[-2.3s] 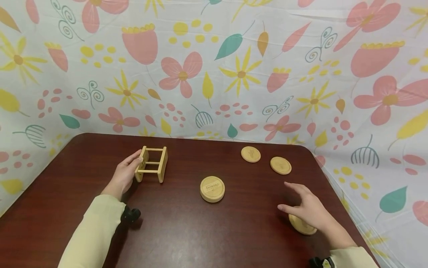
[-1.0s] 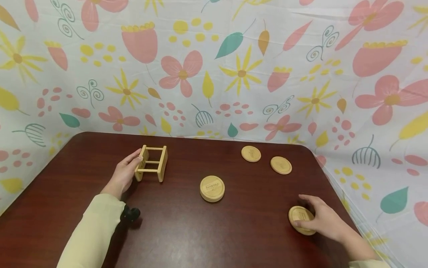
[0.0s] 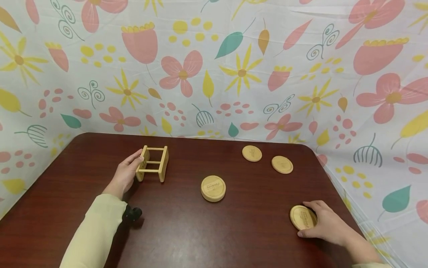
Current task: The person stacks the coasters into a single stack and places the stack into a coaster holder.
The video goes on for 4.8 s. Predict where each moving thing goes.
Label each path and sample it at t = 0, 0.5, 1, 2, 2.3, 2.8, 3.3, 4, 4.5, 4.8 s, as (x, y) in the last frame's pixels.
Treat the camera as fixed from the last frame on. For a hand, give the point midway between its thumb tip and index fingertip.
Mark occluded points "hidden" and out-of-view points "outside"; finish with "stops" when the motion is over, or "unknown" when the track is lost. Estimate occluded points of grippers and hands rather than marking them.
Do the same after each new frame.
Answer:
round wooden coaster: (304, 220) (303, 218) (297, 209) (290, 199) (288, 196) (282, 193) (275, 190) (264, 187) (256, 186) (252, 186)
right hand: (307, 218) (306, 216) (300, 209) (293, 197) (291, 194) (286, 190) (278, 188) (267, 186) (259, 185) (256, 184)

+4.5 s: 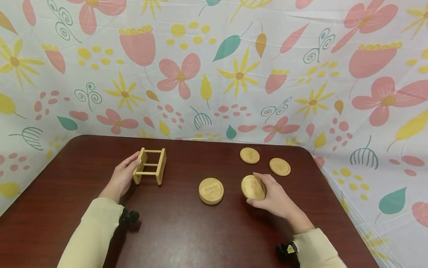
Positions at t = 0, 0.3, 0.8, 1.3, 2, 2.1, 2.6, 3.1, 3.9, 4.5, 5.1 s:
round wooden coaster: (253, 188) (250, 188) (246, 187) (240, 189) (234, 188) (233, 188) (228, 189) (223, 189) (219, 188) (215, 188) (213, 188)
right hand: (257, 187) (254, 186) (250, 186) (245, 187) (238, 187) (237, 187) (232, 187) (228, 188) (223, 185) (219, 186) (217, 186)

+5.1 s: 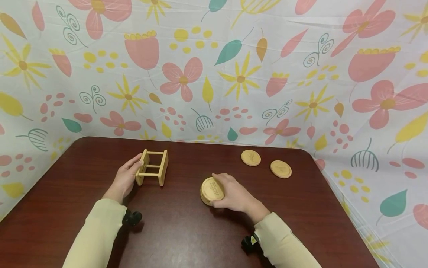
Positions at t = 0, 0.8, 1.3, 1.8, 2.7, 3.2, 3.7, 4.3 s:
right hand: (218, 188) (217, 188) (218, 188) (221, 187) (234, 183) (241, 182) (247, 181) (258, 177)

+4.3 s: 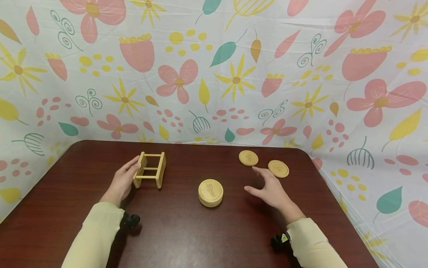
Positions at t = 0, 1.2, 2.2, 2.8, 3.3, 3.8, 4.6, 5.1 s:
right hand: (256, 178) (273, 172) (283, 168) (285, 166) (285, 164) (287, 164) (286, 168) (285, 169)

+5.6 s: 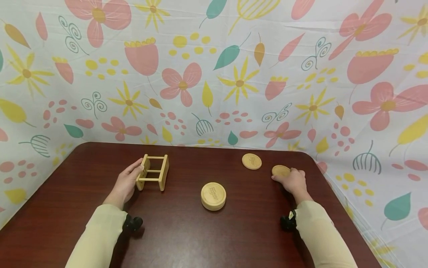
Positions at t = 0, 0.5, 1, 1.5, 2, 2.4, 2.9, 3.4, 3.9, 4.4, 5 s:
round wooden coaster: (282, 173) (285, 172) (284, 173) (283, 174) (279, 173) (276, 173) (271, 173) (267, 174) (263, 174) (259, 176) (252, 178)
right hand: (290, 173) (293, 172) (292, 172) (291, 172) (288, 172) (284, 172) (279, 172) (274, 173) (270, 174) (265, 174) (258, 177)

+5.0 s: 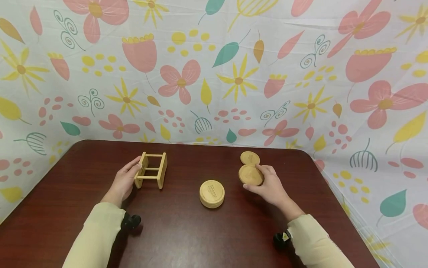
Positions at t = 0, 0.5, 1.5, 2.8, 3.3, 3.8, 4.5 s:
round wooden coaster: (251, 176) (246, 177) (238, 180) (226, 185) (222, 186) (217, 189) (214, 190)
right hand: (257, 174) (253, 176) (244, 179) (232, 185) (228, 186) (223, 188) (219, 189)

